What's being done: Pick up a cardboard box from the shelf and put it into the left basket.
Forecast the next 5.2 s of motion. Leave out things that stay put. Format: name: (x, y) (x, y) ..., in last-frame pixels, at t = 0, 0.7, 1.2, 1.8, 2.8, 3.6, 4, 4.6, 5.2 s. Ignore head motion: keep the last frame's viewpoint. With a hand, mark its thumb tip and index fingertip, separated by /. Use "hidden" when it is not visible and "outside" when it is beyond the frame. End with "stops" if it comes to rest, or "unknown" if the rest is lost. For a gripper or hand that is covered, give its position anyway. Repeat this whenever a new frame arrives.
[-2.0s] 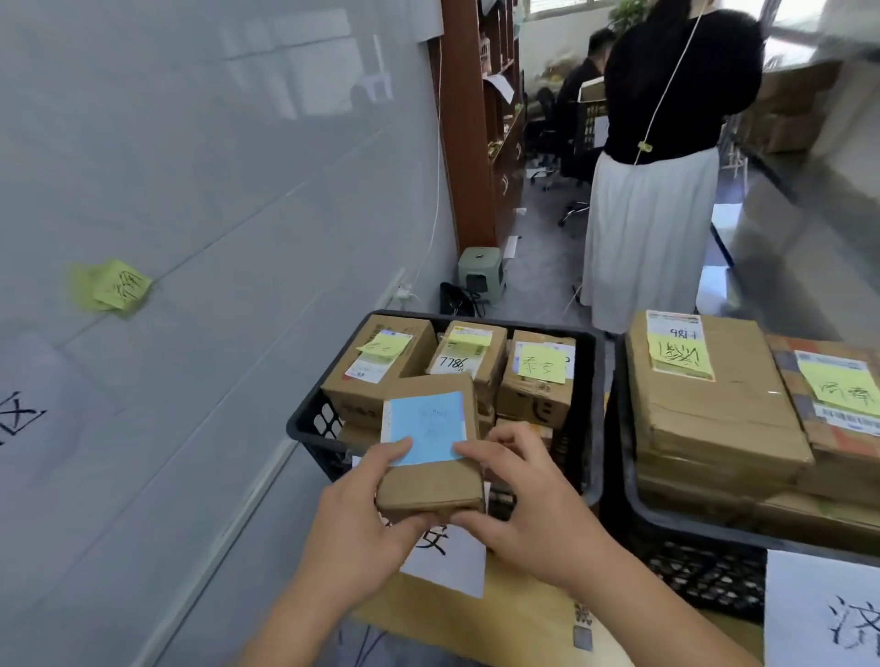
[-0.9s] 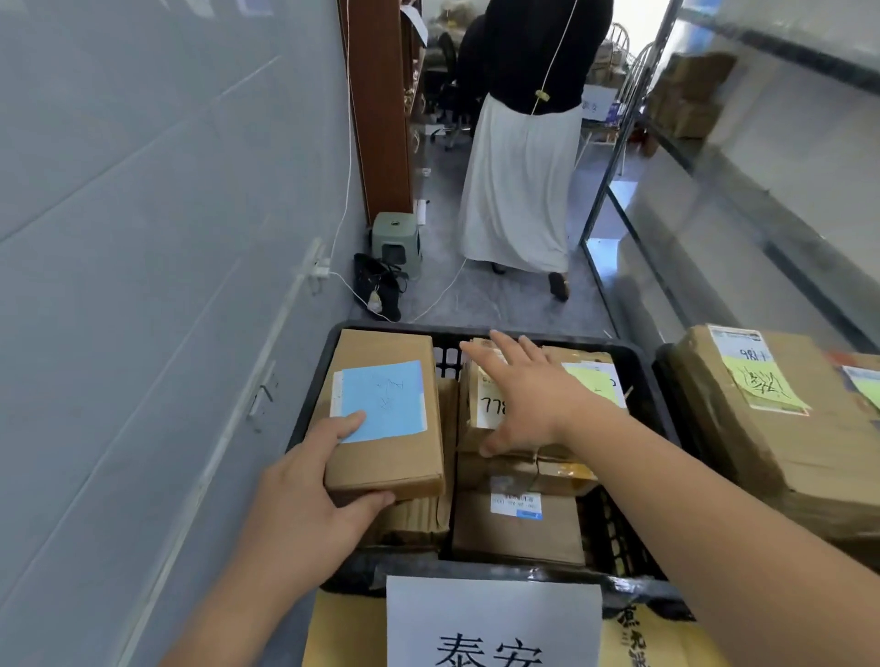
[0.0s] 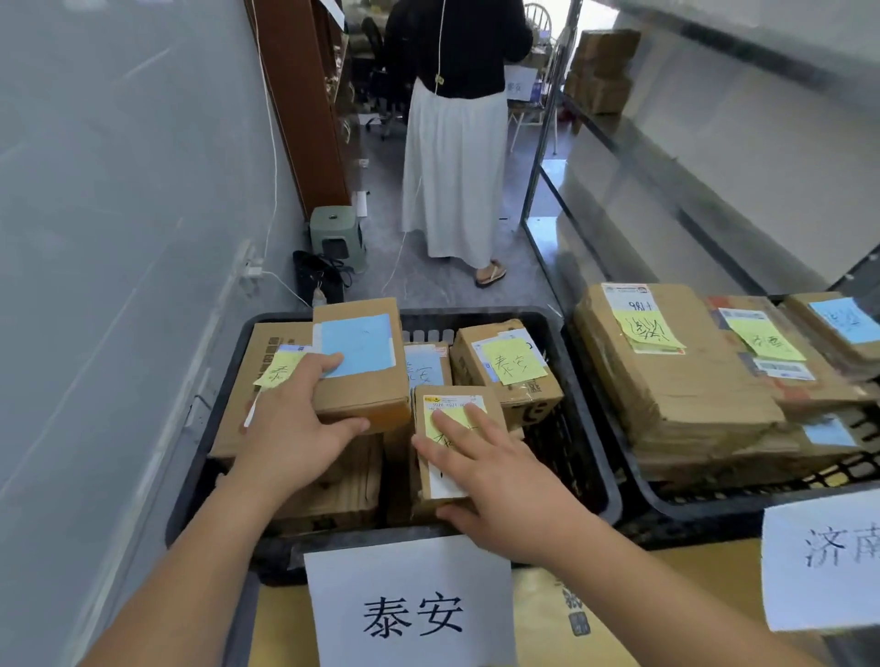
small cardboard box with plain-looking blue note: (359, 360) (386, 354) (417, 361) (419, 363) (425, 362) (425, 362) (425, 362) hidden hidden
small cardboard box marked 7786 with yellow note: (457, 443) (479, 445) (510, 435) (488, 435) (475, 471) (448, 485) (494, 490) (494, 490) hidden
left hand: (369, 419)/(341, 353) (386, 397)/(367, 340) (417, 407)/(402, 349) (393, 409)/(384, 346) (364, 435)/(352, 378) (435, 428)/(426, 367) (546, 468)/(544, 386) outside unknown
right hand: (439, 502)/(414, 429) (465, 508)/(444, 434) (483, 490)/(471, 415) (446, 463)/(460, 403) (420, 475)/(424, 438) (473, 455)/(484, 445) (587, 476)/(597, 434) outside unknown

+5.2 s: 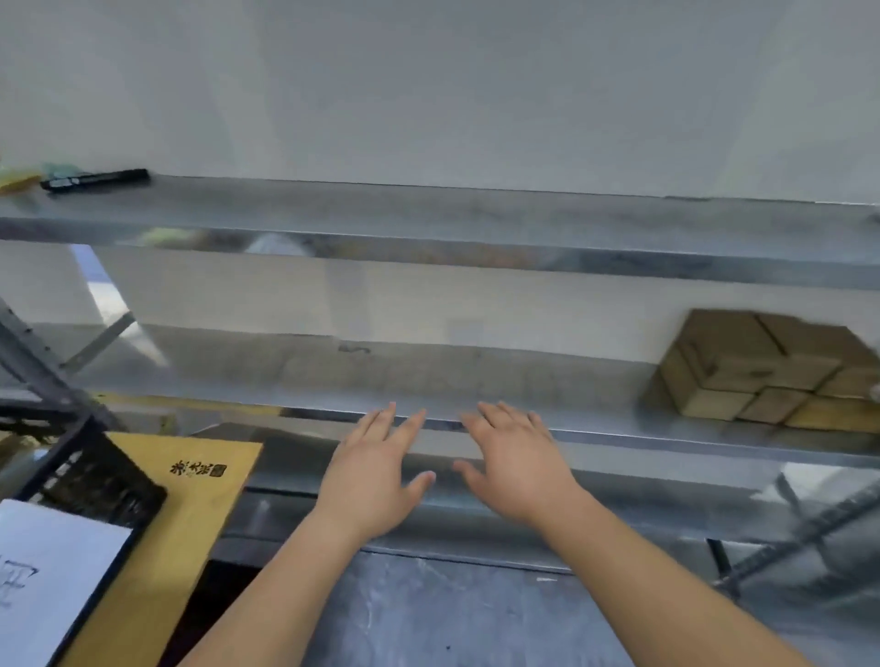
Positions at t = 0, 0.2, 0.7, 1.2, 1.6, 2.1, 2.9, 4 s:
small cardboard box with barcode label and yellow note: (729, 347) (729, 347) (729, 347) (742, 352) (735, 357) (716, 374) (543, 461) outside
left hand: (435, 468)/(420, 402) (520, 431)/(513, 370) (687, 402)/(689, 350) (761, 376)/(749, 343) (741, 355)/(742, 354) (726, 397)/(694, 324) (573, 503)/(503, 422) outside
right hand: (455, 457)/(461, 408) (538, 425)/(548, 380) (734, 385)/(753, 356) (767, 367)/(770, 347) (747, 367)/(758, 351) (730, 395)/(749, 323) (557, 509)/(559, 379) outside

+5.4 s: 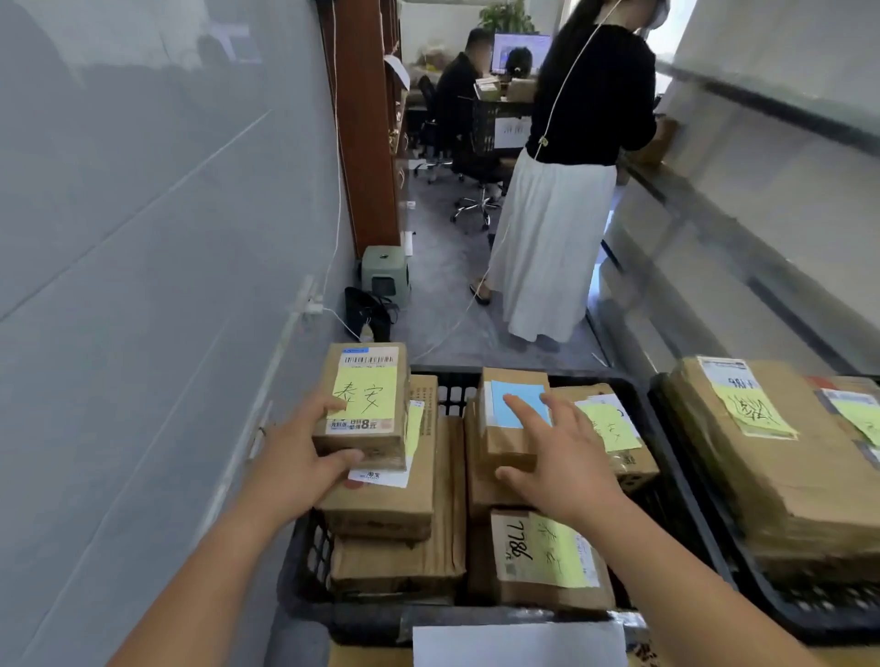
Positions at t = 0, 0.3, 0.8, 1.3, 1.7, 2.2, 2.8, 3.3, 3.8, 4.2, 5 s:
left hand: (359, 456)/(348, 409) (362, 459)/(348, 410) (365, 458)/(351, 410) (375, 460)/(359, 399) (430, 477)/(417, 392) outside/(837, 582) unknown
right hand: (496, 462)/(512, 389) (479, 464)/(490, 401) (560, 438)/(575, 404) (546, 438)/(565, 402) (580, 452)/(597, 405) outside unknown

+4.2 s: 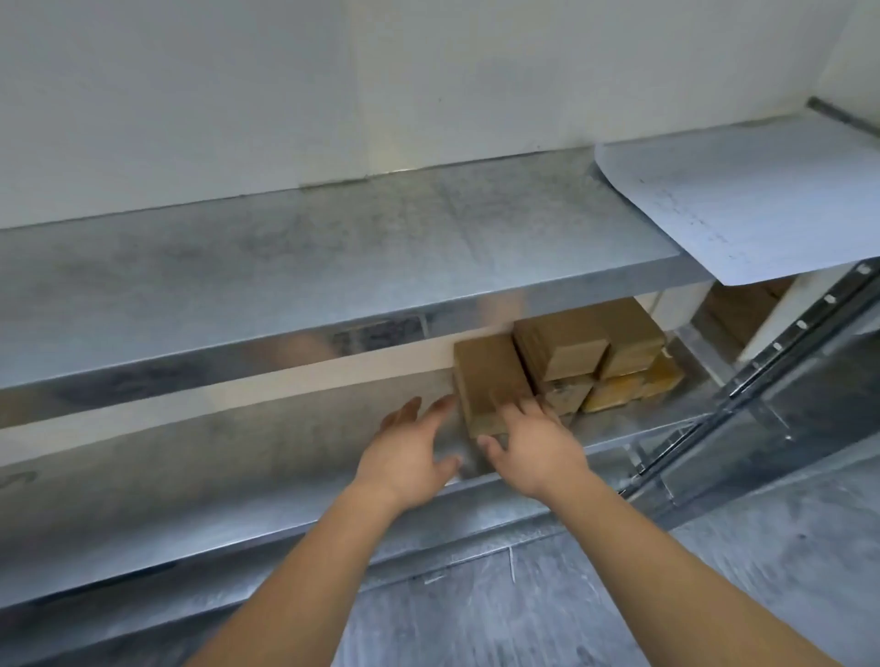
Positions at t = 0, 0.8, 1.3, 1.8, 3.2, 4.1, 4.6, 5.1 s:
small cardboard box with white label and handwritten blue note: (491, 381) (482, 428) (456, 480) (272, 661) hidden hidden hidden hidden
left hand: (461, 459)/(451, 392) (480, 449)/(444, 400) (454, 504)/(429, 429) outside unknown
right hand: (481, 434)/(498, 397) (488, 455)/(517, 368) (466, 508)/(461, 417) (246, 630)/(274, 598) unknown

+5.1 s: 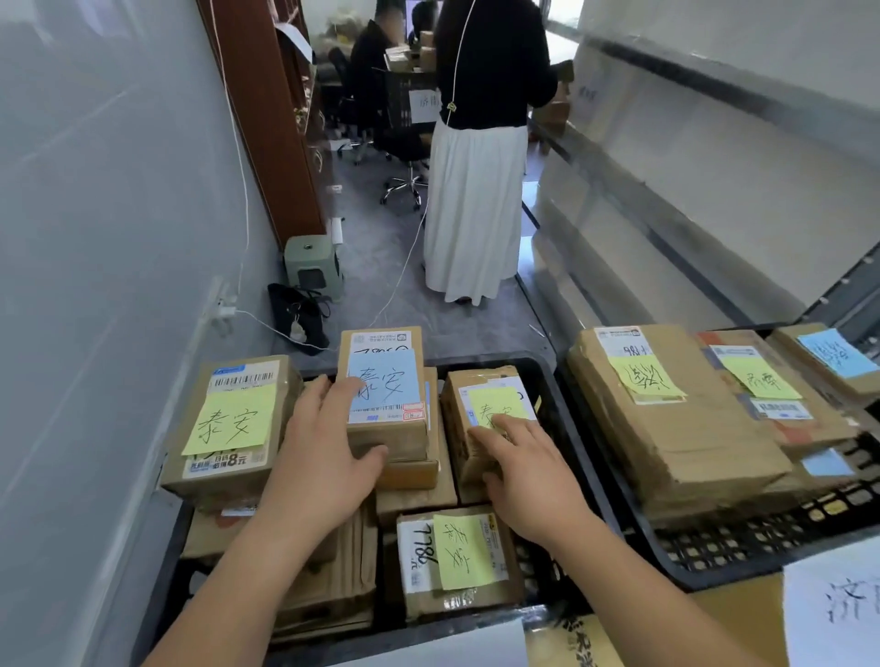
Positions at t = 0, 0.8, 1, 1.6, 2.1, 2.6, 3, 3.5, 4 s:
left hand: (381, 445)/(360, 376) outside/(834, 619) outside unknown
right hand: (491, 470)/(474, 423) outside/(856, 658) outside unknown

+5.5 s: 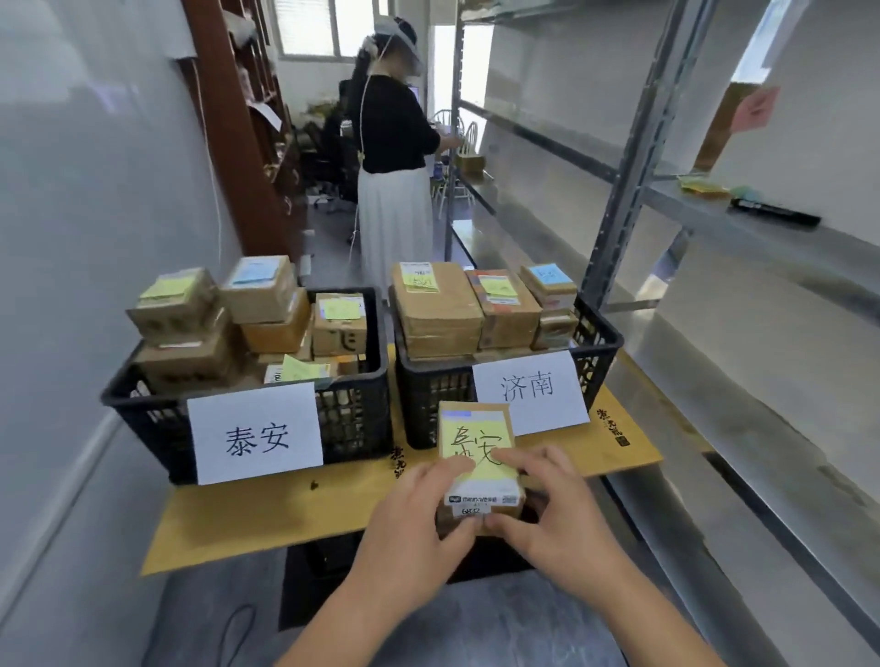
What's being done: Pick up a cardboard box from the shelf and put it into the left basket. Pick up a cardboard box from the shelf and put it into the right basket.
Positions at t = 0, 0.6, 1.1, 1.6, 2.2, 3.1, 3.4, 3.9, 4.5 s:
small cardboard box with boldly written yellow note: (477, 461) (358, 327) (277, 302) (273, 321) (262, 320) (311, 336) hidden hidden hidden
left hand: (477, 516)/(474, 456) (361, 374)/(355, 344) (275, 343)/(272, 319) (257, 353)/(270, 334) (253, 336)/(289, 324) (546, 440)/(563, 392) (759, 564)/(787, 505) outside unknown
right hand: (482, 521)/(491, 452) (369, 376)/(368, 337) (326, 340)/(324, 308) (327, 332)/(329, 301) (316, 337)/(324, 306) (580, 454)/(600, 408) (795, 599)/(826, 548) outside unknown

